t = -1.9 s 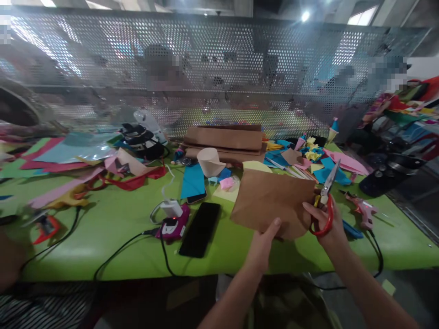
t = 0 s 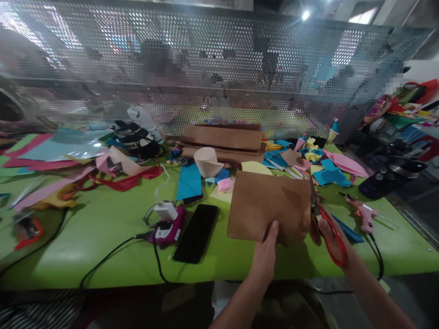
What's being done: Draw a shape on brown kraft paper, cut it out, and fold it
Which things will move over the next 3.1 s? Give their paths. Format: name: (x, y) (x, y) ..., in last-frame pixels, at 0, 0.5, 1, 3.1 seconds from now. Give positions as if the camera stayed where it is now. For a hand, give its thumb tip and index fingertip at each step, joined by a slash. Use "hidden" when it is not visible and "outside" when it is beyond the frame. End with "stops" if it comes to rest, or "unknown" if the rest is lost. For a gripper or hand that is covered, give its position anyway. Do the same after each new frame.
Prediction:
brown kraft paper cutout: (270, 207) (270, 207) (270, 205) (280, 215)
scissors with red and yellow handles: (326, 226) (327, 224) (330, 225) (342, 221)
right hand: (309, 220)/(303, 213) (316, 220)/(308, 212) (319, 223)/(312, 214) (329, 223)/(325, 211)

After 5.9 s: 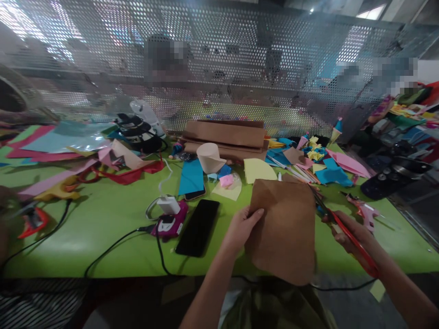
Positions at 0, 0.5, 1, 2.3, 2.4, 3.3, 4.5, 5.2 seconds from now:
brown kraft paper cutout: (283, 228) (276, 230) (279, 246) (278, 234) (278, 234) (274, 237) (263, 233) (266, 223)
scissors with red and yellow handles: (343, 228) (349, 235) (344, 220) (339, 232) (339, 233) (340, 235) (315, 213) (314, 215)
left hand: (267, 209)/(268, 212) (263, 208)/(264, 209) (272, 218)/(270, 223) (264, 203)/(262, 204) (263, 203)/(262, 206) (262, 205)/(261, 208) (257, 204)/(258, 207) (274, 250)/(274, 239)
right hand: (330, 234)/(324, 219) (334, 240)/(329, 227) (329, 228)/(325, 212) unknown

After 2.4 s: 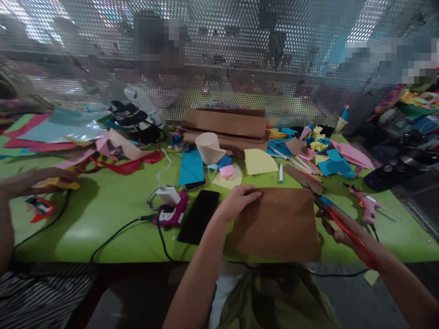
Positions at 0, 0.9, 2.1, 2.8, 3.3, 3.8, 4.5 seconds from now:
brown kraft paper cutout: (278, 224) (274, 227) (263, 223) (266, 214) (264, 215) (261, 216) (266, 215)
scissors with red and yellow handles: (340, 224) (341, 226) (317, 204) stops
left hand: (264, 194)/(262, 196) (263, 195)/(261, 199) (258, 195)/(259, 197) (273, 240)/(274, 229) (262, 255)/(263, 232) (260, 263)/(264, 243) (257, 257)/(258, 236)
right hand: (330, 231)/(316, 213) (333, 232)/(323, 222) (320, 207)/(316, 194) (296, 247)/(284, 233) (289, 226)/(288, 226) (281, 221)/(282, 221) (287, 233)/(289, 237)

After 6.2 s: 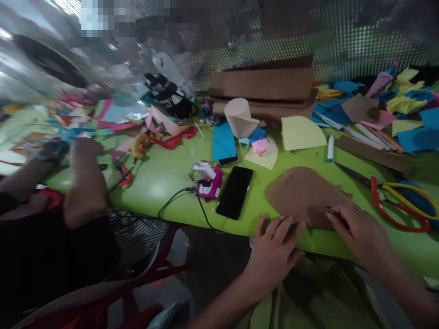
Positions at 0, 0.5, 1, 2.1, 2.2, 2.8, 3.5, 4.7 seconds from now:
brown kraft paper cutout: (306, 198) (306, 199) (306, 200) (310, 197) (310, 197) (315, 215) (315, 202) (310, 202)
left hand: (304, 250)/(303, 223) (305, 251)/(302, 222) (303, 248)/(302, 221) (298, 243)/(300, 220) (298, 243)/(301, 221) (280, 231)/(294, 230) (279, 210)/(279, 217) (277, 208)/(284, 205)
right hand: (328, 216)/(329, 215) (326, 219)/(328, 216) (327, 218)/(328, 215) (342, 242)/(325, 233) (345, 238)/(332, 228) (352, 249)/(330, 238) (338, 211)/(348, 214) (336, 211)/(328, 196)

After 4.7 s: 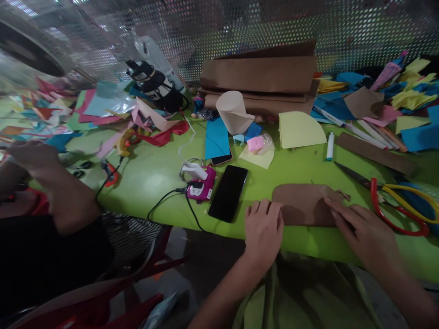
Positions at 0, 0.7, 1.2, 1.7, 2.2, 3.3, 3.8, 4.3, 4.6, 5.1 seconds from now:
brown kraft paper cutout: (307, 205) (311, 209) (305, 206) (299, 212) (294, 208) stops
left hand: (273, 211)/(280, 208) (316, 253)/(313, 221) (301, 252)/(304, 224) (292, 236)/(299, 228) (289, 230)/(292, 231) (297, 223)/(292, 214) (286, 222)/(292, 221) (287, 235)/(291, 216) (294, 245)/(287, 224) (296, 248)/(290, 216)
right hand: (333, 215)/(326, 199) (333, 233)/(320, 212) (346, 233)/(329, 221) (321, 249)/(310, 241) (324, 220)/(320, 215) (326, 213)/(325, 212) (325, 213)/(317, 208) (323, 212)/(316, 204) (319, 231)/(305, 213) (336, 245)/(324, 222)

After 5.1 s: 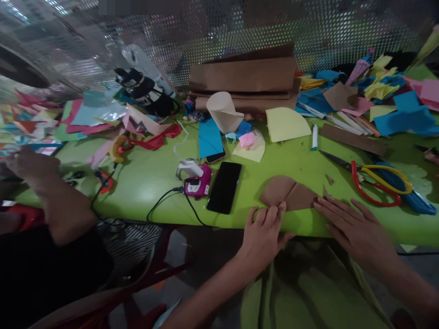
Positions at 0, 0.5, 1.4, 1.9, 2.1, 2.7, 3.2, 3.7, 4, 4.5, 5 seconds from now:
brown kraft paper cutout: (288, 194) (292, 192) (298, 204) (306, 215) (305, 216) (300, 215) (304, 203) (305, 196) (304, 190) stops
left hand: (291, 231)/(283, 203) (274, 198)/(267, 175) (281, 228)/(287, 232) (279, 233)/(296, 218) (279, 230)/(297, 220) (275, 231)/(296, 219) (282, 223)/(293, 213) (292, 228)/(293, 209) (289, 233)/(291, 211) (289, 239)/(287, 211) (290, 240)/(290, 214)
right hand: (326, 224)/(314, 204) (318, 206)/(318, 182) (331, 209)/(327, 202) (340, 208)/(333, 213) (343, 208)/(334, 213) (335, 231)/(323, 220) (330, 239)/(317, 216) (332, 226)/(314, 203) (327, 224)/(315, 217) (318, 206)/(320, 204) (316, 203)/(320, 205)

